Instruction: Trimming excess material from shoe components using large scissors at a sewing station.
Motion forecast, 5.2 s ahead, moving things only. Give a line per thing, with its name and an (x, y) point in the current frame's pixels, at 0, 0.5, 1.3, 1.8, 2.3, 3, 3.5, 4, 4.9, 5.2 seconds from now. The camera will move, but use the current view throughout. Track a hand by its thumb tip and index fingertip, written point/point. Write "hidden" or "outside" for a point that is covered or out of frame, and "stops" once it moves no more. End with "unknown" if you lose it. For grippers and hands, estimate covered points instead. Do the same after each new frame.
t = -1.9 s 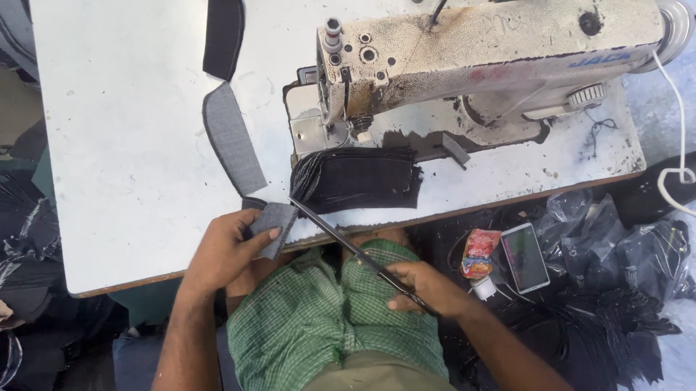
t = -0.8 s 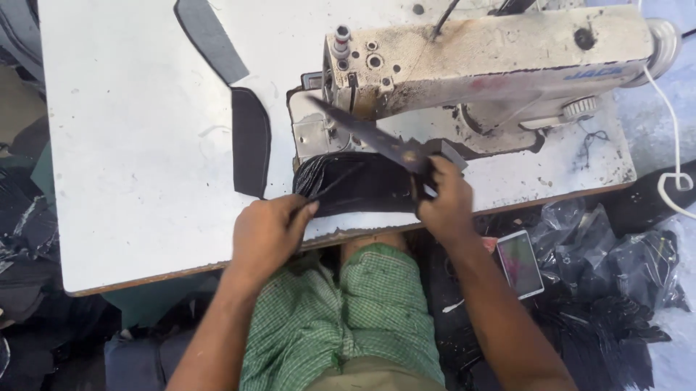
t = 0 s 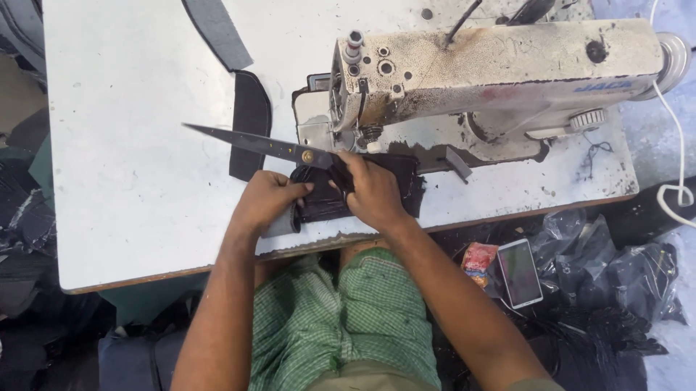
large black scissors: (302, 155) (322, 167) (362, 273) (336, 227) (437, 177) (316, 184) (308, 161) (375, 278) (347, 221) (415, 230)
curved dark fabric piece: (283, 220) (287, 227) (282, 230) (298, 255) (372, 211) (367, 182) stops
curved dark fabric piece: (250, 122) (250, 122) (250, 122) (250, 122) (297, 251) (286, 208) (281, 231) (283, 233) (310, 246) (341, 256)
curved dark fabric piece: (220, 30) (220, 30) (220, 30) (220, 30) (220, 30) (220, 30) (220, 30) (220, 30) (220, 30) (240, 199)
curved dark fabric piece: hidden hidden hidden hidden (253, 49) (253, 49) (253, 49) (253, 49) (253, 49) (249, 107)
left hand: (309, 189)/(301, 205) (280, 232)/(281, 226) (272, 237)/(274, 233) (285, 254)/(285, 226) (314, 259)/(317, 252) (306, 209)/(297, 214) (280, 234)/(279, 224) (281, 236)/(280, 228) (315, 280)/(308, 273) (263, 244)/(254, 243)
right hand: (336, 181)/(341, 152) (345, 197)/(352, 159) (383, 326)/(374, 300) (332, 286)/(343, 241) (428, 208)/(453, 183) (368, 204)/(347, 166) (332, 193)/(340, 157) (407, 334)/(386, 296) (346, 280)/(356, 234) (411, 293)/(422, 250)

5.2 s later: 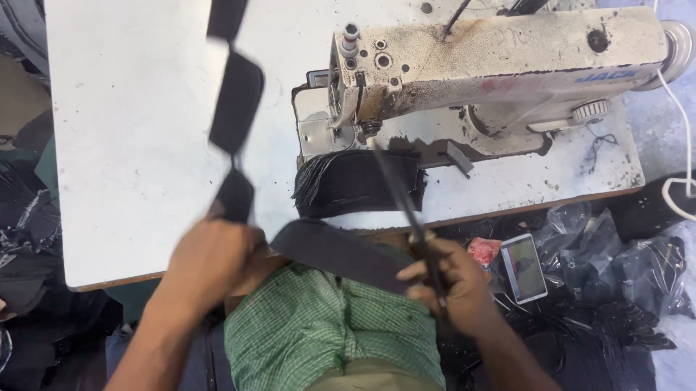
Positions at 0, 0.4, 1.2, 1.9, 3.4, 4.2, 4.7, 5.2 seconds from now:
large black scissors: (413, 226) (407, 159) (300, 157) (368, 276) (443, 154) (309, 154) (326, 172) (358, 264)
curved dark fabric piece: (337, 253) (363, 184) (356, 181) (361, 180) hidden hidden hidden hidden
curved dark fabric piece: (234, 198) (243, 203) (259, 211) (266, 218) (371, 179) (360, 178) stops
curved dark fabric piece: (236, 103) (234, 137) (234, 137) (234, 137) (257, 195) (252, 164) (274, 232) (278, 236)
curved dark fabric piece: (226, 17) (220, 38) stops
left hand: (260, 243)/(251, 241) (319, 215)/(313, 220) (274, 229)/(266, 217) (282, 225)/(277, 229) (334, 194)/(319, 206) (314, 178)/(295, 188) (273, 230)/(271, 227) (273, 235)/(273, 228)
right hand: (410, 289)/(420, 246) (421, 183)/(438, 156) (334, 183)/(338, 151) (397, 335)/(379, 290) (424, 171)/(456, 156) (354, 179)/(347, 149) (347, 213)/(357, 174) (384, 318)/(373, 287)

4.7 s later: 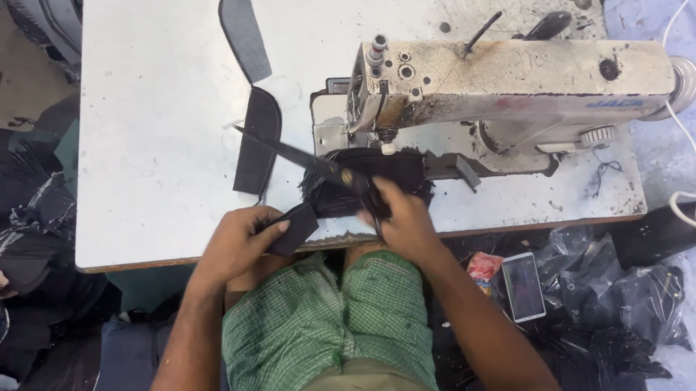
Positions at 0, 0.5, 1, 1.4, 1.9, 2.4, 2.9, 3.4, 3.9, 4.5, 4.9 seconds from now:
large black scissors: (341, 175) (364, 269) (352, 222) (477, 206) (399, 184) (322, 156) (376, 280) (363, 246) (353, 250) (420, 154) (362, 184)
curved dark fabric piece: (291, 228) (294, 233) (328, 262) (389, 254) (364, 192) (373, 182) (373, 182) (373, 182) (373, 182) hidden hidden
curved dark fabric piece: (257, 143) (257, 143) (257, 143) (289, 231) (306, 211) (286, 226) (290, 226) (294, 237) (305, 261) (375, 185) (368, 174)
curved dark fabric piece: (245, 39) (245, 39) (245, 39) (295, 132) (269, 141) (269, 141) (269, 141) (269, 141) (237, 155) (281, 191) (271, 193)
curved dark fabric piece: hidden hidden hidden (291, 43) (283, 45) (283, 45) (283, 45) (283, 45) (260, 65) (280, 115) (280, 115)
left hand: (285, 227)/(283, 224) (285, 231)/(286, 225) (322, 282)/(316, 272) (305, 299)/(307, 291) (320, 207)/(312, 211) (290, 231)/(287, 227) (292, 234)/(290, 232) (293, 259)/(295, 247) (254, 214)/(254, 210) (340, 202)/(324, 210) (328, 190)/(312, 204)
right hand: (359, 216)/(371, 179) (386, 323)/(376, 292) (342, 275)/(351, 240) (432, 251)/(461, 228) (407, 196)/(419, 168) (341, 191)/(354, 156) (403, 341)/(387, 307) (375, 307)/(380, 266) (360, 308)/(365, 268) (434, 183)/(443, 157) (383, 191)/(382, 166)

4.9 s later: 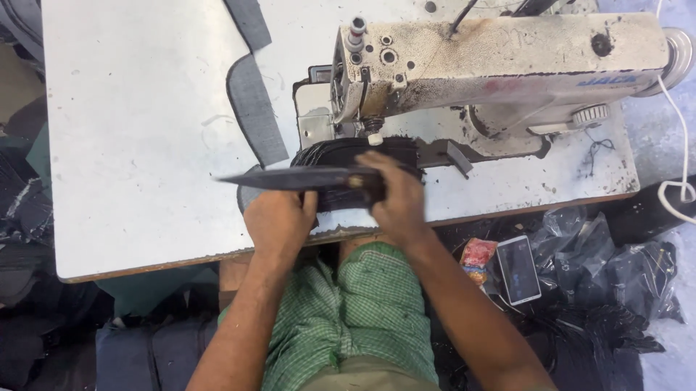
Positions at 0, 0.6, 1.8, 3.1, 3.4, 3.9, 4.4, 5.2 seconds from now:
large black scissors: (348, 179) (334, 173) (404, 217) (337, 184) (373, 277) (356, 241) (428, 169) (311, 166)
curved dark fabric piece: (252, 193) (281, 226) (320, 259) (362, 174) (362, 174) (362, 174) (362, 174) hidden
curved dark fabric piece: (256, 109) (256, 109) (234, 188) (281, 230) (285, 232) (303, 269) (353, 211) (369, 179)
curved dark fabric piece: (249, 22) (249, 22) (233, 74) (244, 140) (244, 140) (244, 140) (249, 190) (255, 168)
curved dark fabric piece: hidden hidden (248, 8) (241, 43) (241, 43) (241, 43) (244, 98) (249, 139)
curved dark fabric piece: hidden hidden hidden hidden hidden hidden (240, 26) (245, 45)
left hand: (314, 186)/(299, 201) (279, 228)/(279, 223) (262, 271)/(251, 267) (277, 229)/(275, 223) (279, 232)/(277, 225) (291, 271)/(293, 264) (297, 248)/(287, 249) (311, 181)/(295, 193)
right hand: (370, 185)/(368, 159) (346, 221)/(354, 179) (380, 271)/(397, 232) (351, 233)/(362, 189) (398, 335)/(383, 299) (363, 298)/(366, 257) (407, 198)/(434, 180) (356, 179)/(346, 150)

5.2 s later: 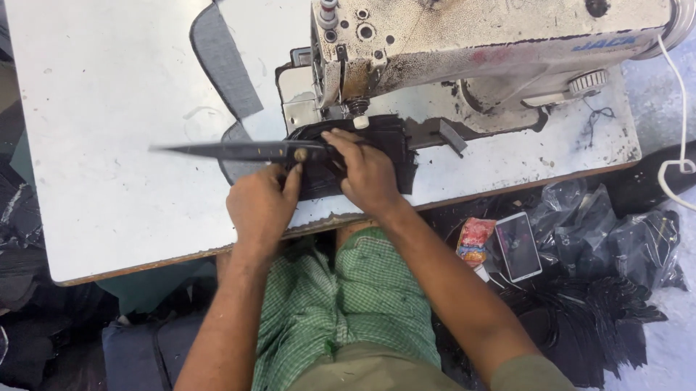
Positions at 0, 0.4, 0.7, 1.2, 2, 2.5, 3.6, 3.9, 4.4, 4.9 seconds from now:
large black scissors: (296, 152) (295, 139) (333, 184) (351, 250) (384, 160) (360, 131) (352, 229) (359, 257) (319, 226) (392, 153)
curved dark fabric piece: (239, 157) (263, 216) (271, 220) (271, 220) (320, 219) (344, 161) stops
curved dark fabric piece: (225, 62) (225, 62) (225, 62) (225, 62) (215, 175) (236, 161) (275, 221) (274, 221) (300, 265) (324, 205)
curved dark fabric piece: (210, 24) (214, 32) (214, 32) (214, 32) (204, 60) (230, 134) (230, 134) (230, 134) (230, 134) (248, 184)
curved dark fabric piece: hidden hidden hidden hidden hidden hidden (219, 38) (219, 38) (219, 38) (228, 80)
left hand: (297, 168)/(282, 181) (259, 217)/(254, 215) (265, 214)/(264, 210) (262, 220)/(261, 215) (257, 248)/(249, 232) (294, 169)/(283, 183) (265, 218)/(265, 212) (265, 219)/(265, 213) (288, 268)/(287, 260) (280, 243)/(268, 244)
right hand: (344, 163)/(331, 133) (327, 157)/(329, 128) (345, 241)/(350, 195) (378, 305)/(368, 271) (370, 215)/(389, 178) (403, 149)/(402, 124) (373, 288)/(368, 238) (388, 314)/(375, 279) (335, 283)/(337, 237) (377, 189)/(401, 161)

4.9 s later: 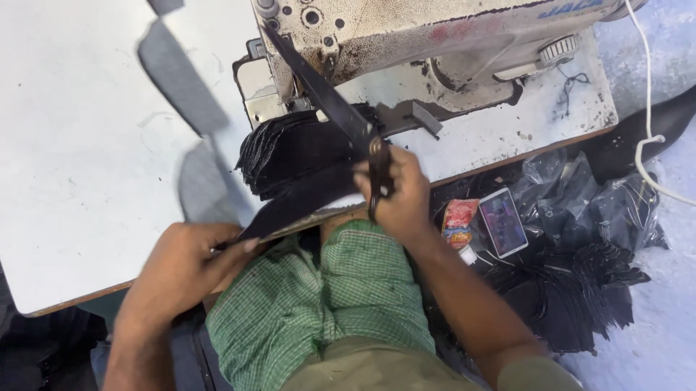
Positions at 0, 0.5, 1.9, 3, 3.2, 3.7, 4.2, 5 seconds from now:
large black scissors: (368, 141) (334, 127) (336, 236) (387, 122) (332, 122) (245, 137) (304, 190) (336, 241)
curved dark fabric piece: (302, 201) (315, 155) (318, 152) hidden hidden hidden hidden hidden
curved dark fabric piece: (207, 187) (208, 160) (239, 220) (311, 164) (308, 158) (307, 151) stops
curved dark fabric piece: (181, 78) (179, 62) (179, 62) (223, 180) (218, 164) (254, 206) (247, 218) (243, 238)
left hand: (259, 244)/(247, 245) (261, 161)/(254, 179) (238, 222)/(238, 209) (268, 204)/(260, 212) (261, 172)/(250, 188) (252, 195)/(237, 201) (234, 219)/(235, 215) (231, 241)/(230, 240)
right hand: (356, 180)/(377, 149) (375, 143)/(367, 108) (362, 285)/(352, 255) (379, 143)/(405, 123) (377, 135)/(367, 105) (301, 156)/(283, 117) (329, 246)/(329, 197) (358, 292)/(352, 257)

